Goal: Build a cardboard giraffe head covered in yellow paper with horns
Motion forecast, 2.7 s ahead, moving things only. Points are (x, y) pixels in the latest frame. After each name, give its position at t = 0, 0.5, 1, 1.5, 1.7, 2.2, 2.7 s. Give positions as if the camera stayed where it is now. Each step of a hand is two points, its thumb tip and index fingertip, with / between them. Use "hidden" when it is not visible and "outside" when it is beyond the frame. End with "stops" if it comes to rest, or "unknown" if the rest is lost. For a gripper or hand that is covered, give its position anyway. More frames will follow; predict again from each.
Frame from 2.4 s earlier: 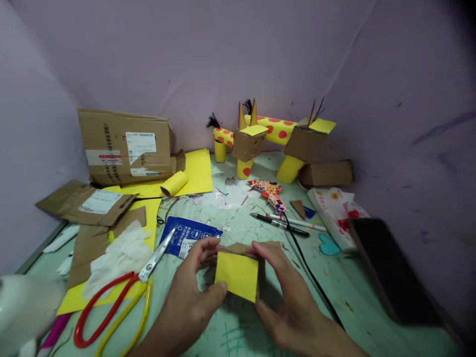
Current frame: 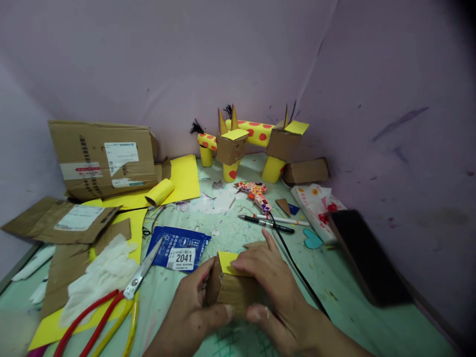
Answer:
small cardboard box with yellow paper top: (233, 283) (185, 251) (223, 268) stops
small cardboard triangle: hidden (248, 271) (248, 271) (248, 271) (248, 271) (249, 272) (264, 265)
left hand: (236, 314)/(235, 264) (202, 269)/(180, 238) (227, 281)/(212, 250) (201, 298)/(199, 243) (185, 292)/(192, 249) (191, 309)/(208, 312) outside
right hand: (244, 318)/(229, 275) (277, 232)/(269, 227) (252, 271)/(248, 257) (265, 243)/(256, 238) (263, 252)/(253, 248) (248, 264)/(258, 258) (257, 263)/(266, 262)

